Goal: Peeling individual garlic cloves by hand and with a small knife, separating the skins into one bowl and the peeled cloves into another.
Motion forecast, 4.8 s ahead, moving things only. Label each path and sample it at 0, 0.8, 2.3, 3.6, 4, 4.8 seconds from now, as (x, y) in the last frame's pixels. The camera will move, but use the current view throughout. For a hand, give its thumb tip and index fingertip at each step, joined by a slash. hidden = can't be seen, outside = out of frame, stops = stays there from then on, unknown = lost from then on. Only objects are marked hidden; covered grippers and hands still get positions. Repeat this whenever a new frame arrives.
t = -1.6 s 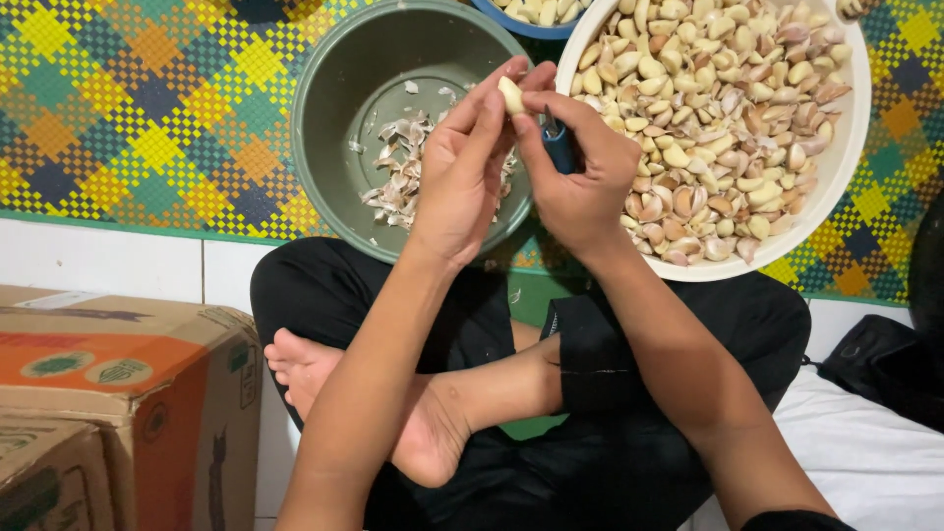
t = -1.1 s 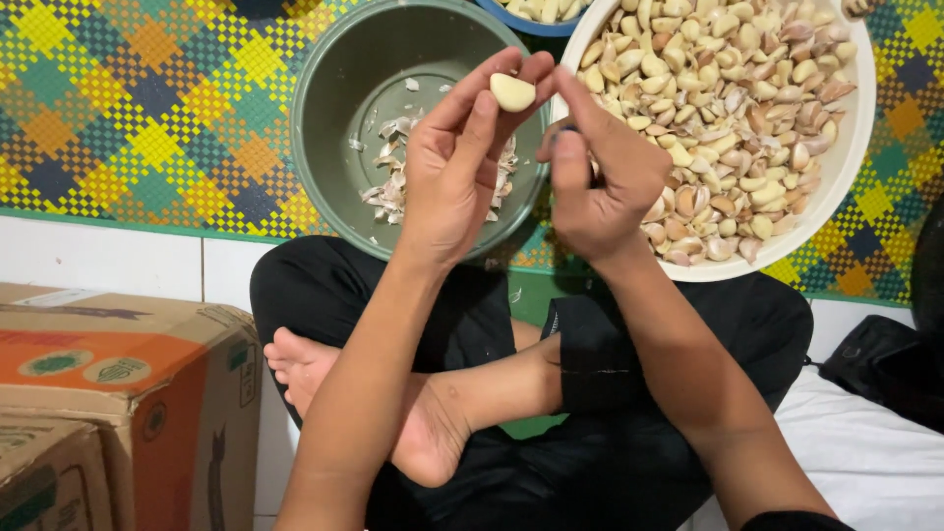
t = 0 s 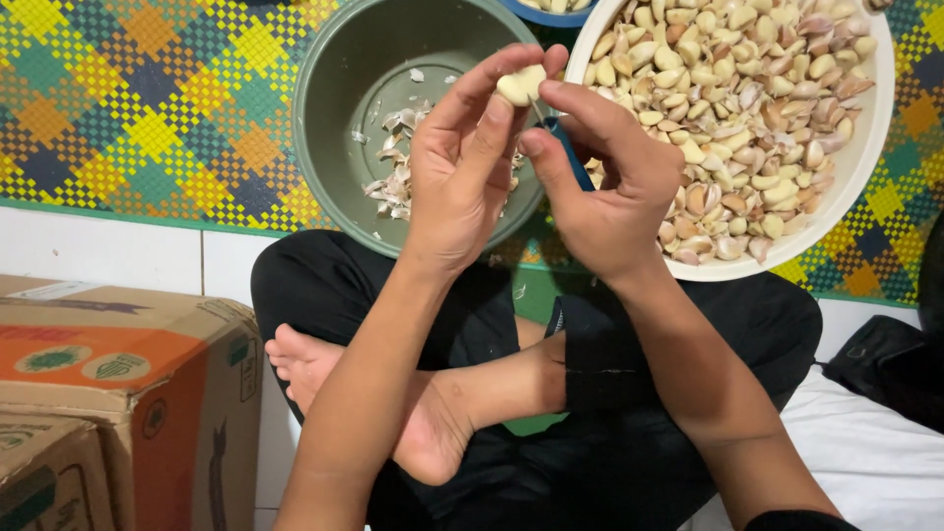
small blue-handled knife: (556, 133) (559, 126) hidden (570, 126) (542, 110) (569, 77)
peeled garlic clove: (521, 84) (496, 73) hidden hidden hidden hidden
pale garlic clove: hidden hidden hidden (477, 40) (512, 60) (530, 72)
left hand: (504, 105)/(528, 58) (478, 88)/(496, 53) (813, 44)/outside (472, 41)/(469, 10) (501, 62)/(504, 29) (516, 66)/(527, 32)
right hand: (532, 129)/(549, 93) (536, 119)/(562, 64) (464, 165)/(468, 120) (558, 122)/(554, 52) (523, 108)/(524, 50) (588, 72)/(583, 29)

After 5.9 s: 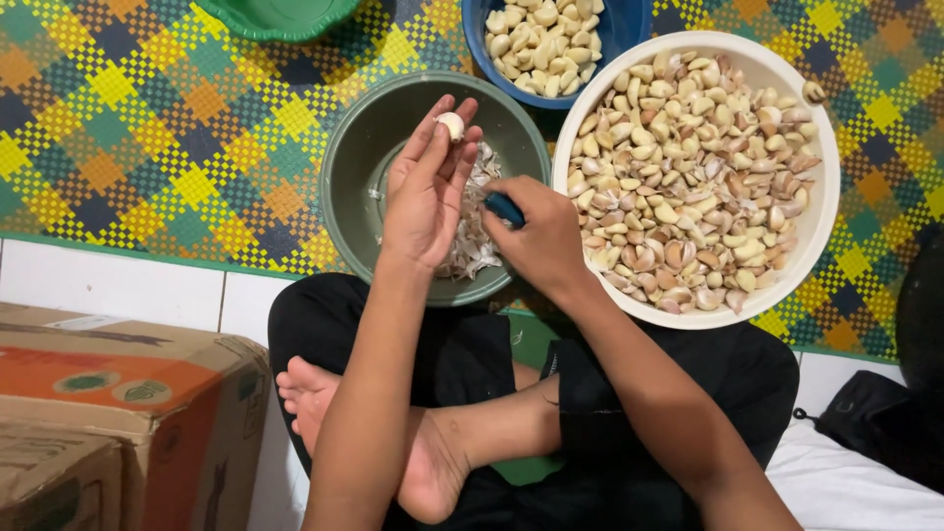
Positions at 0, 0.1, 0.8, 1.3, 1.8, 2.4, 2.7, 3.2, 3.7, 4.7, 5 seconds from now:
small blue-handled knife: (499, 205) (505, 197) (517, 170) (532, 163) (525, 166) (539, 165) (524, 166) (536, 164) (519, 169) stops
pale garlic clove: (450, 127) (449, 125) (502, 142) (515, 145) (505, 146) (506, 147) (507, 151) (510, 151) (496, 138) stops
left hand: (445, 128)/(450, 99) (444, 128)/(450, 102) (495, 153)/(502, 126) (504, 152)/(514, 126) (519, 160)/(509, 122) (511, 163)/(509, 112) (507, 167)/(509, 112) (508, 161)/(519, 116) (504, 149)/(515, 114) (502, 151)/(505, 117) (500, 150)/(505, 118)
right hand: (487, 205)/(483, 189) (484, 196)/(486, 179) (511, 170)/(511, 132) (538, 162)/(532, 136) (528, 167)/(520, 144) (544, 170)/(556, 120) (525, 167)/(517, 138) (537, 157)/(528, 132) (521, 175)/(534, 121) (520, 175)/(515, 143) (519, 177)/(516, 142)

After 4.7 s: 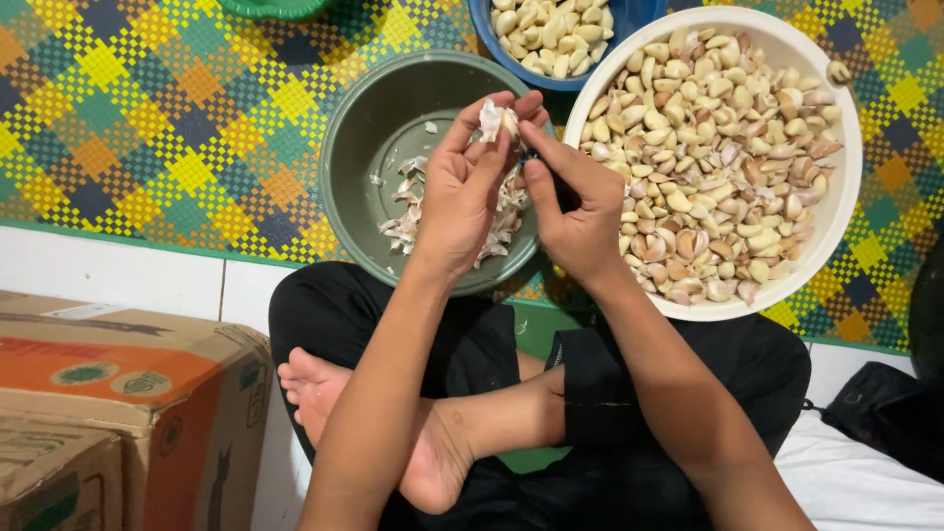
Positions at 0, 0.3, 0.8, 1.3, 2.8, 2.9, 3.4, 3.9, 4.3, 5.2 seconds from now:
small blue-handled knife: (527, 153) (528, 154) (532, 152) (541, 148) (555, 166) (560, 164) (550, 172) (649, 71) (819, 110) (778, 143)
pale garlic clove: (506, 124) (507, 123) (513, 127) (515, 132) (531, 150) (532, 147) (528, 157) hidden hidden hidden
left hand: (510, 137)/(513, 101) (508, 136)/(513, 101) (508, 136)/(517, 102) (520, 143)/(518, 95) (531, 161)/(538, 124) (519, 159)/(537, 114) (525, 151)/(530, 137) (448, 107)/(459, 112) (456, 103)/(466, 92) (469, 106)/(481, 94)
right hand: (528, 162)/(523, 128) (527, 164)/(524, 127) (533, 156)/(527, 126) (545, 150)/(540, 117) (524, 157)/(533, 137) (526, 152)/(534, 133) (515, 162)/(522, 151) (612, 70)/(660, 24) (816, 118)/(829, 76) (747, 140)/(732, 105)

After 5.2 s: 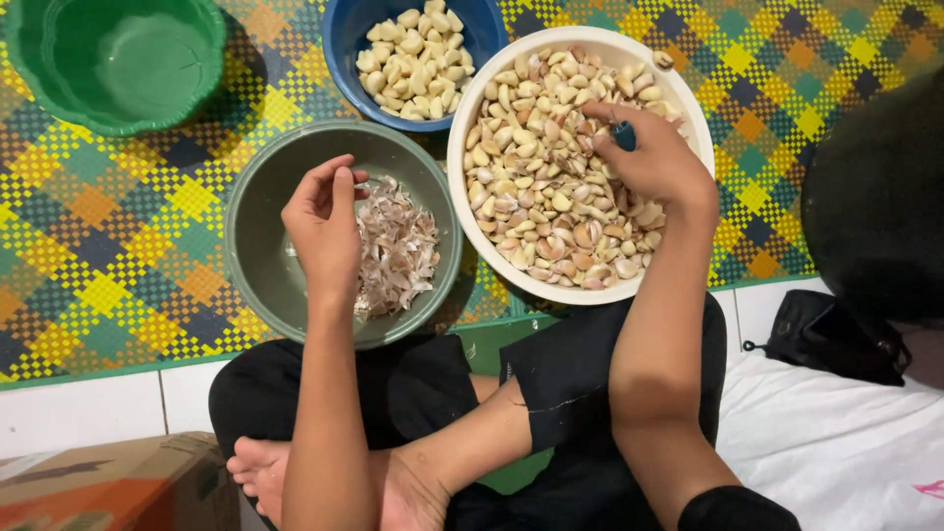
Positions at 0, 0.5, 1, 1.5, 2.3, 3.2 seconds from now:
small blue-handled knife: (622, 134) (629, 121) (612, 137) (446, 185) (405, 201) (395, 191)
pinkish unpeeled garlic clove: hidden hidden hidden (399, 173) (367, 177) (371, 172)
left hand: (345, 170)/(352, 157) (341, 170)/(350, 157) (353, 171)/(361, 156) (402, 182)/(402, 159) (362, 178)/(370, 153) (365, 170)/(372, 150)
right hand: (596, 138)/(577, 112) (607, 115)/(601, 96) (586, 147)/(597, 150) (407, 186)/(401, 174) (387, 205)/(367, 176) (385, 195)/(365, 160)

